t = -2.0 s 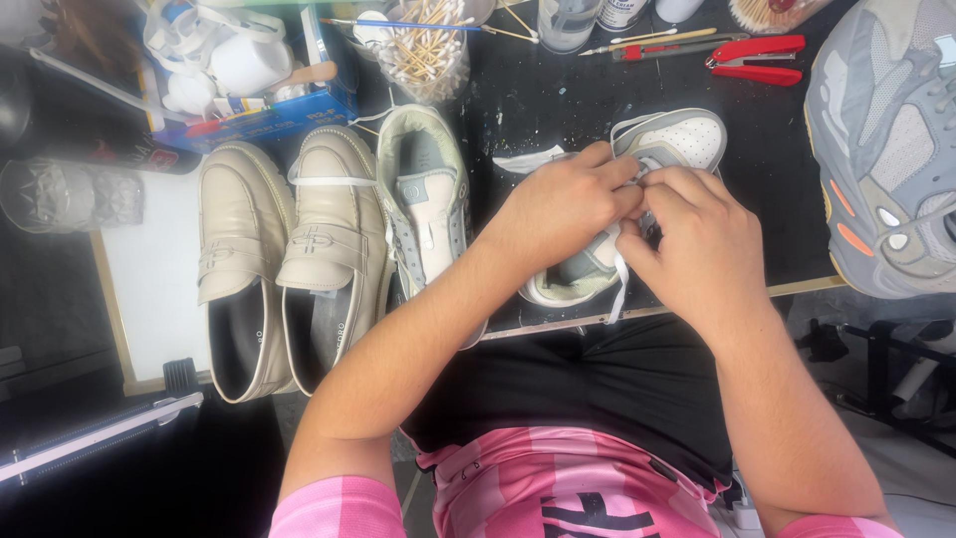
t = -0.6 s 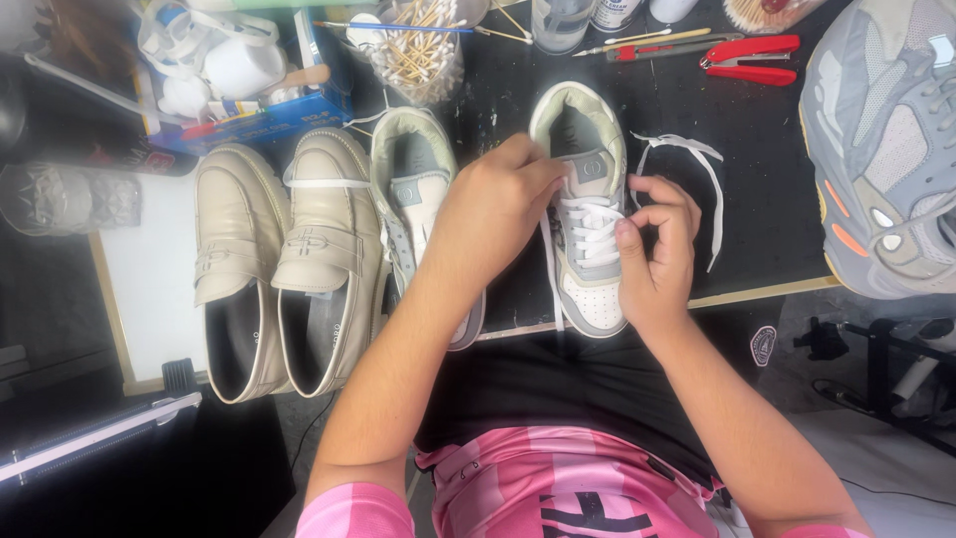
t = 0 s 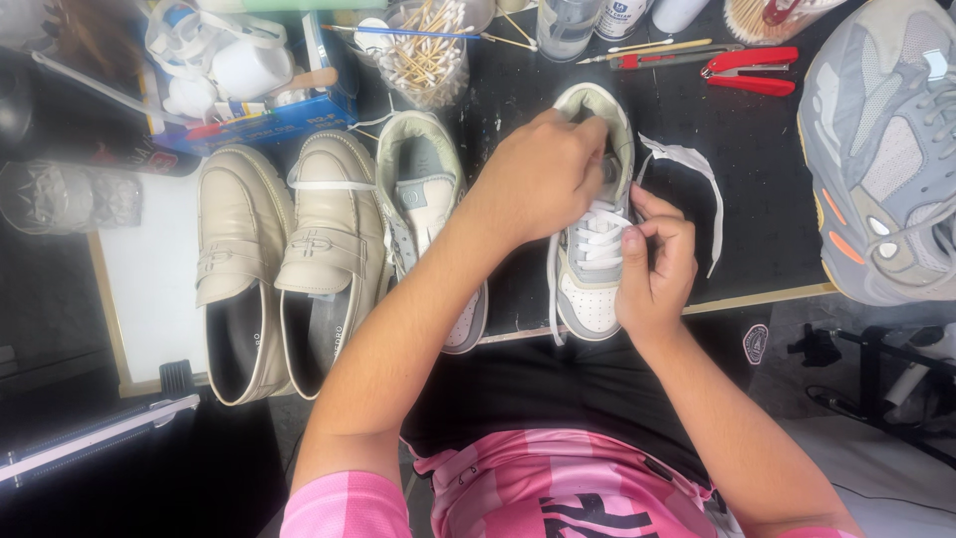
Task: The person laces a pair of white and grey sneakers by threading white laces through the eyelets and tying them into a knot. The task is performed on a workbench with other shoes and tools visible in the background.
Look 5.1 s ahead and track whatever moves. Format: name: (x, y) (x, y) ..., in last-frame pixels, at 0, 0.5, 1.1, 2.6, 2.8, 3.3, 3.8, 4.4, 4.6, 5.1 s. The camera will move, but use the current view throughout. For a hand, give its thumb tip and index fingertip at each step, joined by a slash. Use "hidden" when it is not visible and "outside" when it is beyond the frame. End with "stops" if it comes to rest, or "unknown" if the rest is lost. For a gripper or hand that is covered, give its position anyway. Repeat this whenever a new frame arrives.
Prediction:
white shoelace: (602, 232) (600, 229) (604, 219) (667, 179) (670, 193) (631, 210) (615, 211) (598, 203) (583, 184) (570, 181)
left hand: (594, 164)/(589, 159) (602, 151)/(592, 152) (593, 175)/(597, 145) (634, 187)/(643, 159) (644, 184)/(630, 159) (589, 183)/(587, 172) (595, 200)/(596, 181) (510, 129)/(516, 130) (338, 90)/(350, 89) (180, 32)/(199, 32)
right hand: (630, 228)/(639, 226) (624, 225)/(638, 229) (639, 211)/(653, 212) (667, 184)/(696, 167) (639, 197)/(653, 161) (636, 193)/(643, 184) (618, 193)/(622, 176) (631, 205)/(609, 161) (653, 194)/(609, 162) (630, 187)/(608, 163)

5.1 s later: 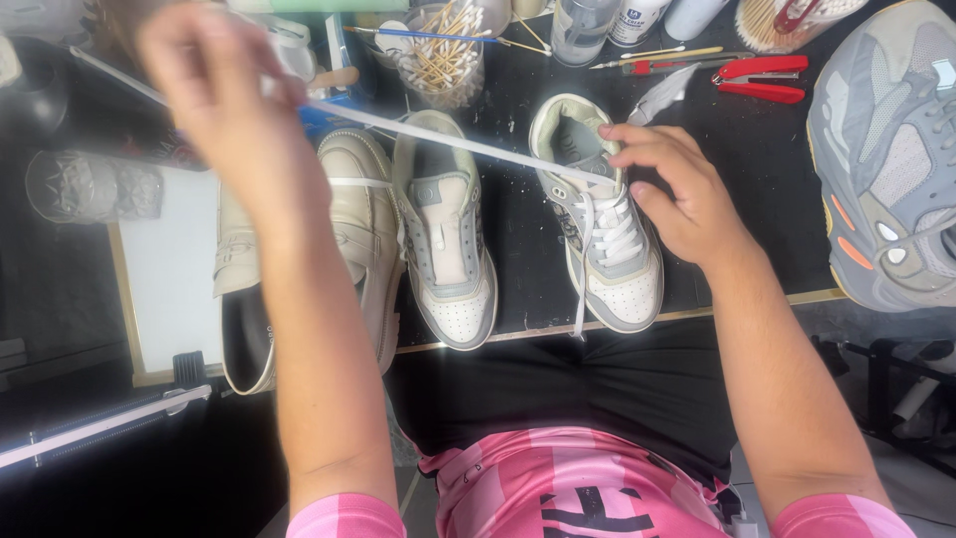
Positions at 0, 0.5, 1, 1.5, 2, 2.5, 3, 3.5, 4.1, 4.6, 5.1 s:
white shoelace: (583, 179) (608, 217) (608, 213) (594, 214) (591, 220) (587, 213) (592, 217) (595, 219) (597, 224) (604, 231) (592, 219)
left hand: (228, 25)/(244, 26) (598, 189)/(604, 163) (596, 165)/(592, 154) (593, 172)/(585, 149) (592, 159)/(582, 142) (567, 149)/(546, 141) (525, 127)/(542, 132) (542, 166)/(546, 165) (583, 183)/(577, 172) (610, 186)/(611, 173) (557, 163)/(560, 147)
right hand: (638, 188)/(618, 164) (631, 201)/(630, 193) (630, 185)/(638, 184) (619, 191)/(624, 189) (619, 203)/(619, 195) (589, 256)/(622, 214) (630, 197)/(618, 154) (632, 204)/(612, 172) (624, 197)/(616, 169) (635, 188)/(632, 170) (623, 189)/(619, 166)

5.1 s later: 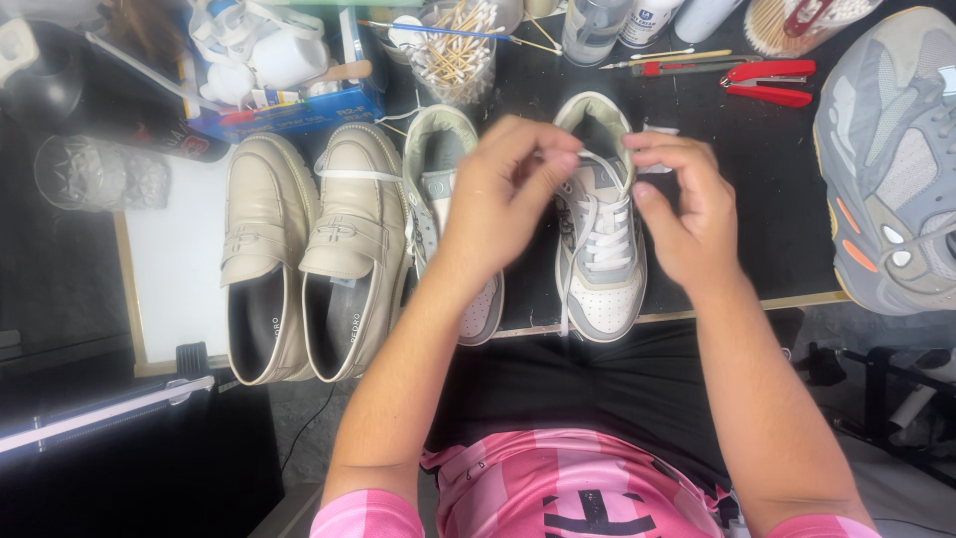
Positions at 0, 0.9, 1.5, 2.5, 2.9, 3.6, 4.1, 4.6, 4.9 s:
white shoelace: (605, 218) (594, 227) (587, 232) (556, 204) (554, 206) (576, 216) (654, 190) (608, 189) (600, 199)
left hand: (570, 162)/(574, 146) (556, 201)/(571, 171) (553, 200)/(558, 181) (342, 184)/(353, 198) (164, 210)/(188, 227) (557, 200)/(543, 190) (608, 227)/(623, 160) (543, 183)/(561, 149) (496, 203)/(505, 193)

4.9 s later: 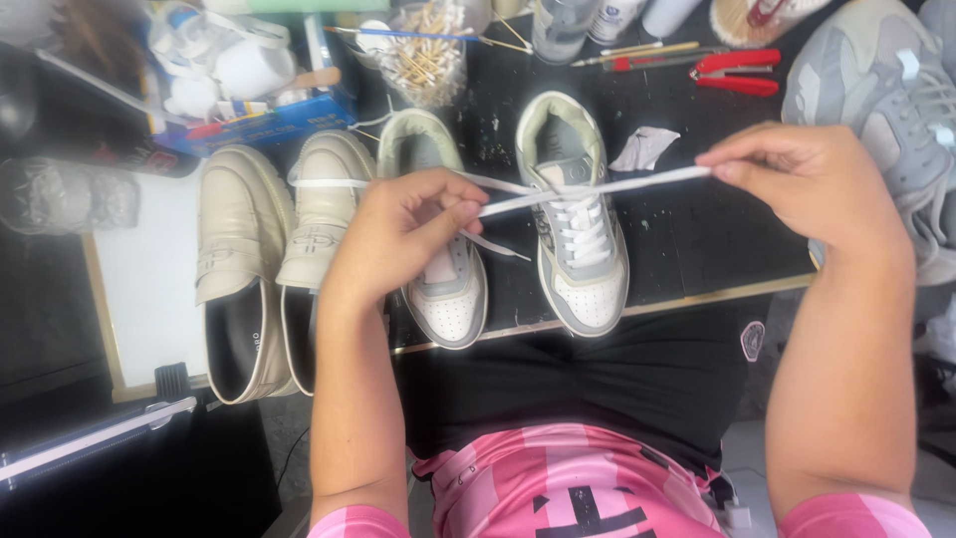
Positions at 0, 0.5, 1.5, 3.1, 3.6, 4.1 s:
white shoelace: (580, 196) (591, 205) (588, 206) hidden (603, 189) (591, 208)
left hand: (475, 205)/(485, 195) (594, 214)/(591, 193) (592, 183)/(583, 174) (561, 158)/(568, 149) (572, 181)/(578, 165) (535, 205)/(534, 165)
right hand: (725, 173)/(712, 156) (595, 205)/(600, 194) (606, 170)/(604, 157) unknown

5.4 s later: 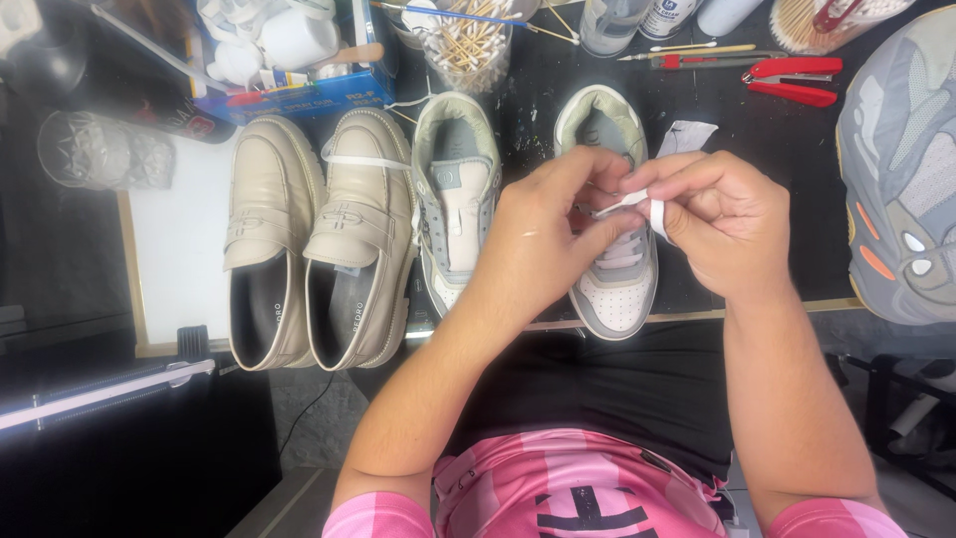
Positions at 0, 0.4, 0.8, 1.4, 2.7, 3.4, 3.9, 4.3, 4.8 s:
white shoelace: (626, 208) (634, 209) (626, 220) (610, 198) (611, 203) (611, 199) (626, 196) (615, 195) (613, 190)
left hand: (634, 219)/(621, 172) (626, 241)/(614, 216) (609, 190)/(635, 147) (468, 210)/(450, 205) (551, 220)/(540, 222) (536, 251)/(540, 265) (655, 251)/(609, 223) (553, 191)/(564, 194) (496, 166)/(513, 169)
right hand: (657, 208)/(662, 193) (667, 199)/(674, 189) (638, 242)/(641, 234) (698, 220)/(708, 206) (664, 221)/(666, 208) (769, 203)/(743, 218) (733, 198)/(711, 211) (687, 204)/(705, 198) (703, 178)/(730, 171)

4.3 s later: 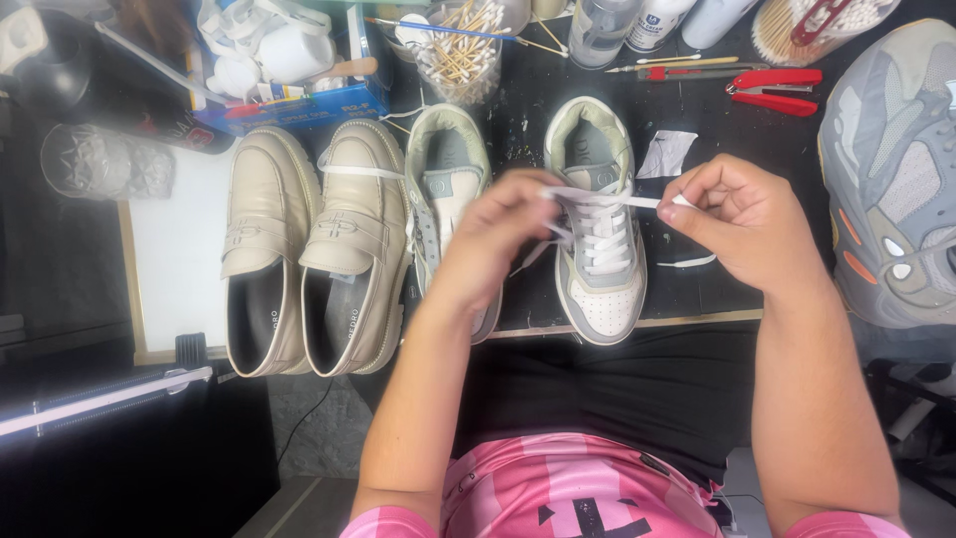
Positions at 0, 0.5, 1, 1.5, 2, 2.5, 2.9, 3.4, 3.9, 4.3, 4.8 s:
left hand: (541, 200)/(552, 203) (486, 177)/(502, 180) (519, 189)/(524, 180) (542, 202)/(557, 183) (580, 223)/(604, 218) (592, 204)/(567, 192) (593, 208)/(589, 179) (593, 227)/(599, 209) (587, 213)/(596, 183) (577, 210)/(571, 182) (542, 181)/(530, 172)
right hand: (674, 211)/(690, 205) (688, 185)/(714, 178) (708, 223)/(692, 226) (739, 197)/(726, 190) (624, 202)/(628, 185) (613, 205)/(607, 180) (608, 205)/(604, 188) (616, 192)/(612, 179) (607, 221)/(603, 217) (618, 214)/(615, 210) (662, 232)/(663, 226)

